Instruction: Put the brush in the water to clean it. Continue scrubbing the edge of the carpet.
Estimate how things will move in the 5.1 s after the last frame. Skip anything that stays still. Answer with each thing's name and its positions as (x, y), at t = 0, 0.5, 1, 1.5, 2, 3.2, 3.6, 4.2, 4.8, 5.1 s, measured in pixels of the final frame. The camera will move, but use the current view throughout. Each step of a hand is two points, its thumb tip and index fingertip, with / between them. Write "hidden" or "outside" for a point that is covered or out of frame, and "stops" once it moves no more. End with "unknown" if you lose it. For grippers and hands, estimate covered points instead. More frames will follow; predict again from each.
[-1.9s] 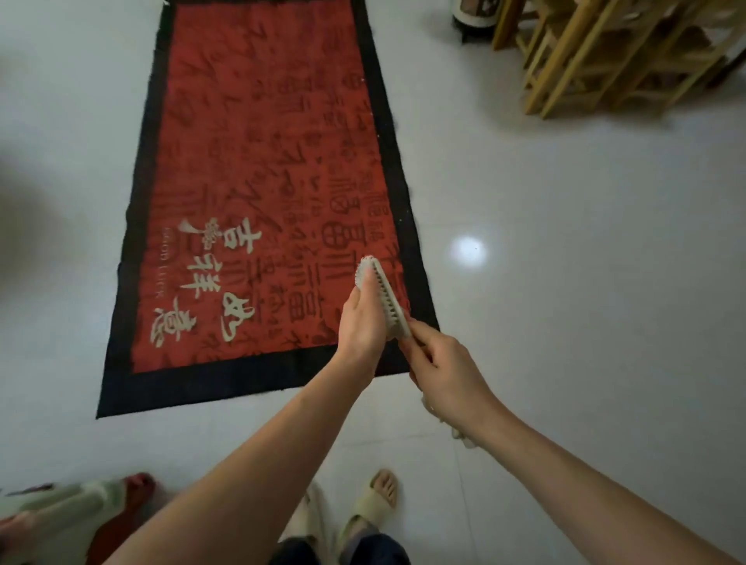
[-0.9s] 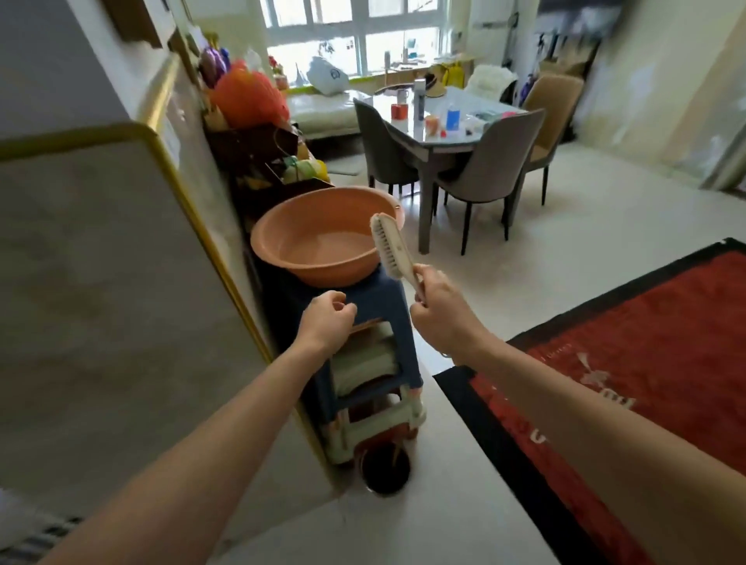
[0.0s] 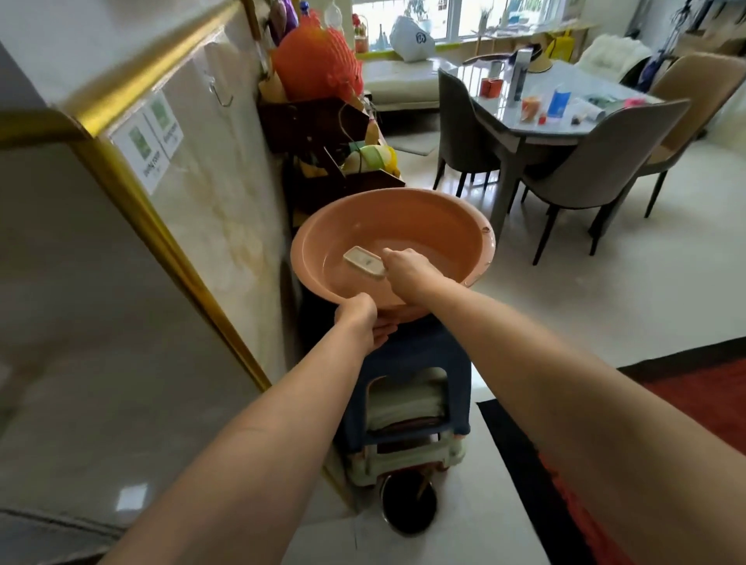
white scrub brush: (378, 268) (374, 288) (402, 235) (526, 292) hidden hidden outside outside outside outside
left hand: (364, 303)/(383, 309) (362, 310)/(388, 311) (382, 307)/(407, 313) (522, 333)/(532, 358) outside outside outside outside outside outside
right hand: (399, 273)/(388, 265) (393, 291)/(386, 286) (421, 249)/(414, 251) (528, 294)/(523, 303) unknown

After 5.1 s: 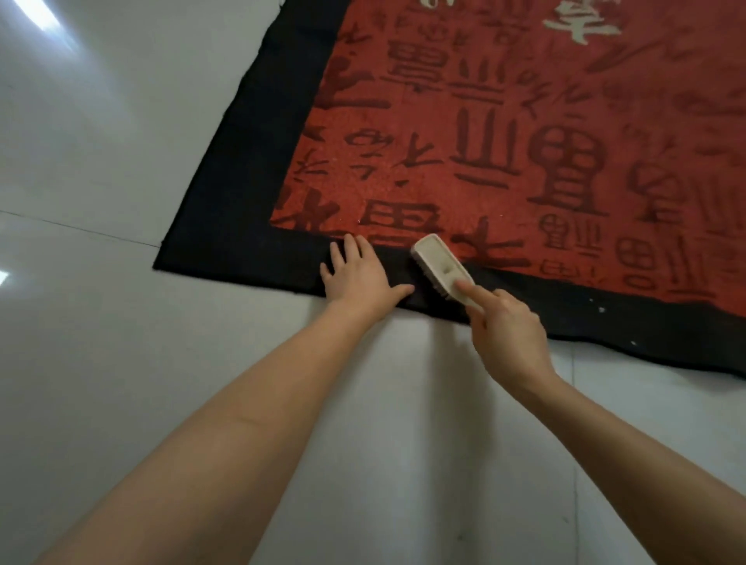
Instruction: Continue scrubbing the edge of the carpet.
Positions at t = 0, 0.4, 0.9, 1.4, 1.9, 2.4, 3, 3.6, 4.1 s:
white scrub brush: (457, 285) (371, 276) (303, 264) (267, 241) (274, 245) (317, 245) (248, 230) (300, 236) (286, 242)
left hand: (410, 285)/(355, 230) (376, 291)/(311, 243) (315, 289)/(236, 251) (285, 278)/(199, 244) (303, 281)/(194, 248) (314, 284)/(196, 250) (308, 281)/(199, 246) (315, 279)/(199, 249) (313, 278)/(200, 249)
right hand: (477, 308)/(458, 275) (377, 298)/(364, 278) (319, 287)/(304, 267) (285, 262)/(266, 244) (280, 261)/(269, 243) (335, 259)/(309, 240) (253, 240)/(239, 224) (317, 250)/(293, 229) (289, 253)/(281, 241)

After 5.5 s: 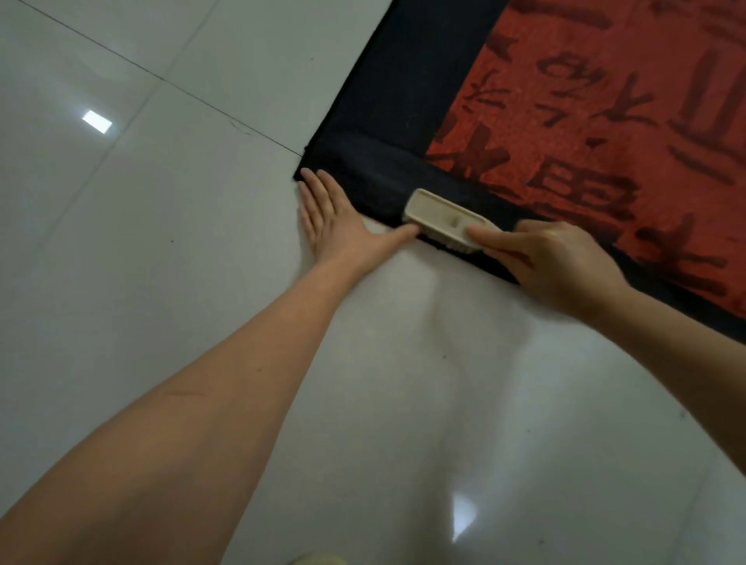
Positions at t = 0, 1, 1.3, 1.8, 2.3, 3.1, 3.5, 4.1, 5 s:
white scrub brush: (472, 231) (401, 162) (392, 157) (369, 176) (354, 206) (406, 167) (376, 207) (435, 201) (499, 263)
left hand: (421, 227)/(315, 168) (346, 201)/(315, 168) (350, 204)/(315, 168) (327, 229)/(286, 165) (331, 223)/(298, 164) (347, 104)/(341, 102) (340, 131)/(346, 103) (366, 160)/(353, 110) (388, 232)/(407, 190)
right hand: (483, 247)/(460, 223) (418, 192)/(398, 165) (402, 188)/(387, 155) (396, 197)/(361, 165) (364, 230)/(338, 198) (417, 207)/(400, 160) (404, 236)/(361, 196) (469, 233)/(436, 183) (524, 278)/(486, 245)

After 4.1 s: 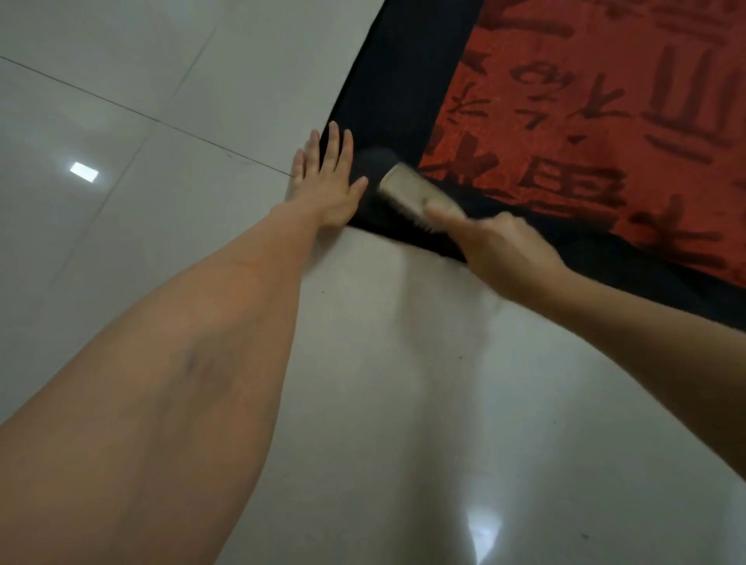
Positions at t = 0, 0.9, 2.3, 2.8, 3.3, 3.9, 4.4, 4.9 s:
white scrub brush: (434, 209) (504, 260) (508, 195) (534, 172) (497, 208) (479, 174) (445, 202) (442, 227)
left hand: (362, 177)/(344, 132) (392, 243)/(405, 202) (473, 190)/(425, 110) (472, 187)/(423, 111) (469, 185)/(425, 111) (382, 187)/(366, 138) (363, 198)/(361, 144) (364, 198)/(362, 145)
right hand: (471, 236)/(433, 191) (530, 271)/(489, 244) (505, 165)/(503, 171) (536, 141)/(553, 166) (503, 161)/(520, 186) (491, 136)/(500, 155) (453, 159)/(471, 180) (454, 182)/(460, 201)

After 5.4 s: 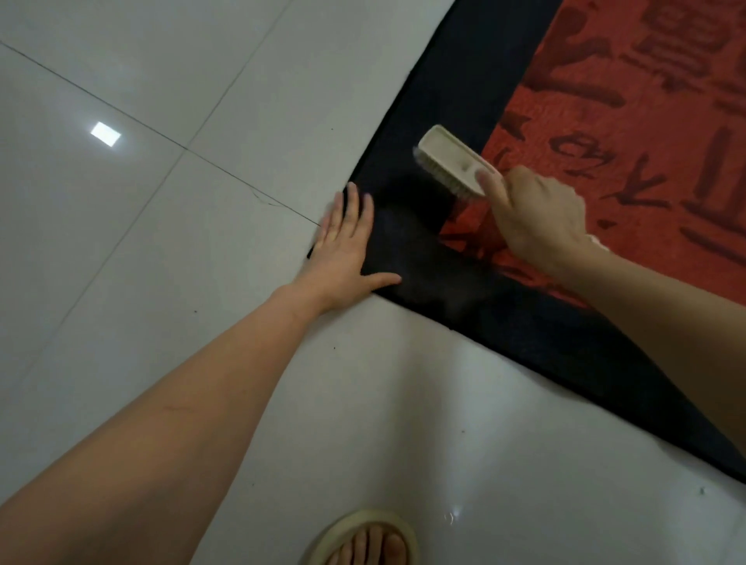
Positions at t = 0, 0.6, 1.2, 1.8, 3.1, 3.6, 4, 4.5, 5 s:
white scrub brush: (480, 178) (419, 244) (421, 227) (394, 220) (345, 287) (404, 313) (486, 326) (535, 352) (565, 365)
left hand: (397, 273)/(363, 193) (401, 298)/(338, 195) (401, 296)/(336, 195) (398, 302)/(296, 225) (317, 259)/(319, 233) (314, 259)/(312, 228) (452, 288)/(452, 236) (462, 296)/(467, 244) (462, 301)/(465, 246)
right hand: (482, 168)/(501, 180) (435, 262)/(393, 227) (446, 245)/(406, 205) (417, 236)/(379, 203) (337, 319)/(339, 274) (406, 347)/(400, 300) (488, 350)/(491, 312) (514, 376)/(524, 334) (563, 398)/(570, 351)

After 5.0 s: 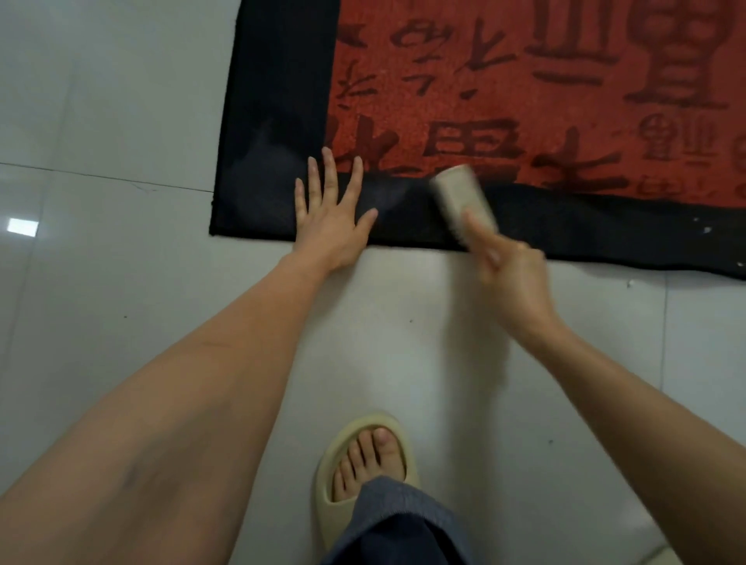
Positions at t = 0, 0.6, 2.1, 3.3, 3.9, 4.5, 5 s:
white scrub brush: (474, 222) (455, 230) (538, 204) (518, 190) (489, 197) (479, 190) (484, 196)
left hand: (370, 208)/(352, 156) (429, 236)/(401, 165) (461, 235)/(436, 162) (473, 246)/(385, 151) (471, 240)/(363, 158) stops
right hand: (484, 253)/(473, 209) (464, 261)/(446, 214) (531, 228)/(527, 191) (512, 189)/(489, 173) (489, 207)/(455, 190) (475, 203)/(450, 186) (482, 205)/(452, 189)

